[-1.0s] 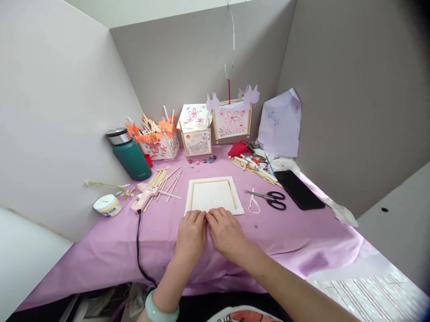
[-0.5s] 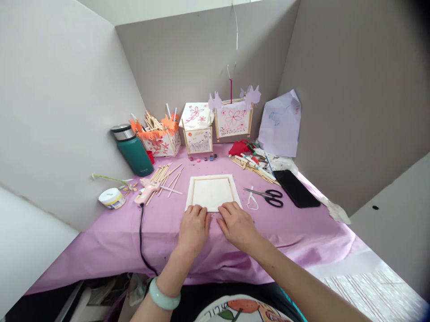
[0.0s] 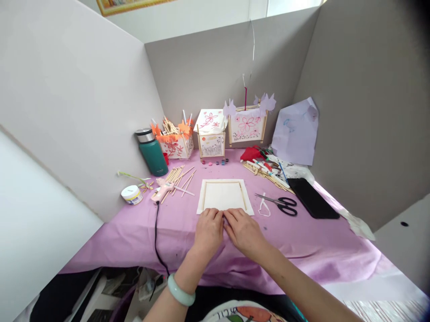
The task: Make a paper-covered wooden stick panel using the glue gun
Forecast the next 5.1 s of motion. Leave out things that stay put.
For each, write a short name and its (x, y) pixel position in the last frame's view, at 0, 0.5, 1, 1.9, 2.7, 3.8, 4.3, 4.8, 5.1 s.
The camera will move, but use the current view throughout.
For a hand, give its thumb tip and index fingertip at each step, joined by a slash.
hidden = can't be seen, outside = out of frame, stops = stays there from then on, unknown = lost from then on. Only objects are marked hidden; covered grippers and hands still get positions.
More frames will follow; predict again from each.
thin white paper strip: (264, 207) (264, 207) (264, 207) (264, 207) (280, 213) hidden (278, 207) stops
left hand: (222, 219)/(225, 216) (222, 219)/(224, 215) (223, 222)/(226, 213) (198, 207)/(196, 209) (197, 207)/(196, 211) (193, 175)/(195, 176) (203, 191)/(203, 191) (205, 221)/(208, 221) (206, 218)/(211, 216)
right hand: (226, 223)/(222, 215) (230, 224)/(227, 212) (228, 230)/(227, 212) (280, 200)/(281, 201) (289, 201)/(291, 209) (257, 206)/(254, 200) (261, 214)/(262, 216) (260, 215)/(265, 222) (261, 216)/(261, 218)

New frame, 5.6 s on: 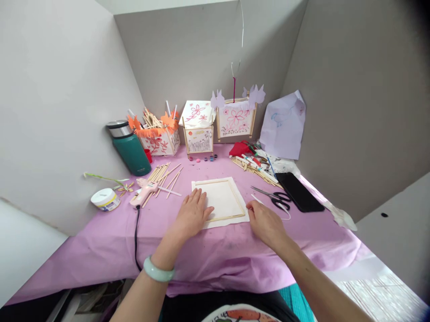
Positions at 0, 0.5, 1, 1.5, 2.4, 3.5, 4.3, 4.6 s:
left hand: (210, 209)/(206, 196) (208, 206)/(199, 192) (217, 219)/(215, 205) (217, 217)/(221, 221) (219, 203)/(210, 190) (216, 201)/(206, 188) (213, 195)/(204, 185) (213, 195)/(204, 184)
right hand: (252, 210)/(248, 211) (245, 199)/(245, 202) (249, 205)/(251, 210) (247, 205)/(249, 209) (238, 192)/(242, 195) (232, 181)/(237, 183) (234, 181)/(235, 181) (235, 185)/(237, 186)

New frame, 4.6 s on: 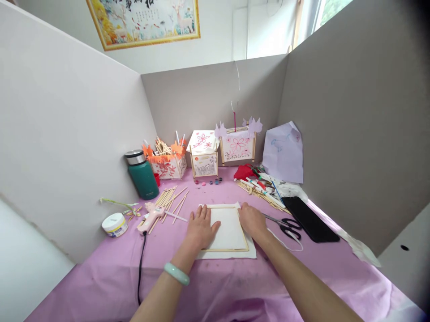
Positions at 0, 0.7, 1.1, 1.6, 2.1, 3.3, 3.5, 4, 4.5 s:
right hand: (241, 209)/(244, 211) (246, 223)/(250, 226) (251, 227)/(252, 229) (257, 235)/(255, 236) (256, 245)/(256, 248) stops

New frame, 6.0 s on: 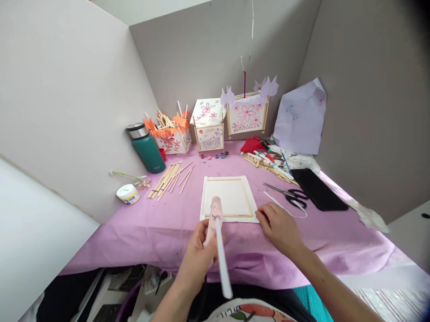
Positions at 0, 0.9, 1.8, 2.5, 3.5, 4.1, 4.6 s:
pink hot glue gun: (215, 222) (248, 214) (222, 219) (222, 219) (238, 220) (253, 222) (269, 224)
left hand: (225, 233)/(218, 224) (202, 228)/(204, 217) (202, 229)/(204, 220) stops
right hand: (259, 211)/(260, 215) (238, 222)/(232, 226) (215, 228)/(219, 250) (215, 228)/(216, 244) (231, 228)/(232, 242) (246, 230)/(248, 243) (259, 233)/(264, 251)

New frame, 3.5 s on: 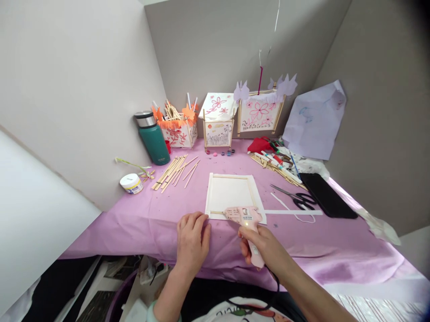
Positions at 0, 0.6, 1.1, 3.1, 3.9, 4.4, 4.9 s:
pink hot glue gun: (247, 219) (262, 223) (279, 226) hidden (172, 178) stops
right hand: (239, 227)/(239, 241) (255, 230)/(255, 243) (268, 234)/(271, 253) (256, 223)/(252, 223) (240, 215)/(240, 218) (240, 212)/(240, 215) (240, 209)/(240, 214)

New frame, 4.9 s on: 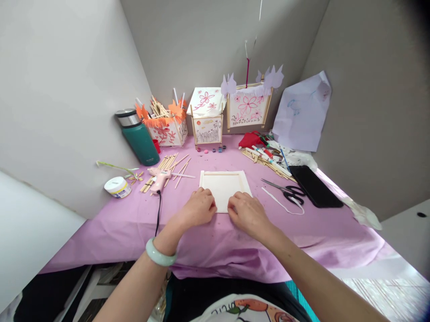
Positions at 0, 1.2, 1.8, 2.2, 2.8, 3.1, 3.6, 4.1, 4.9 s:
left hand: (213, 206)/(213, 209) (240, 227)/(238, 210) (240, 227)/(238, 210) (226, 225)/(230, 213) (196, 216)/(196, 214) (195, 215)/(195, 215) (194, 209)/(196, 212) (194, 207)/(195, 210) (201, 216)/(206, 212)
right hand: (232, 206)/(231, 211) (255, 208)/(256, 213) (245, 217)/(237, 212) (239, 211)/(230, 206) (205, 214)/(200, 209) (204, 213)/(201, 211) (203, 209)/(201, 209) (203, 206)/(204, 206) (242, 216)/(237, 213)

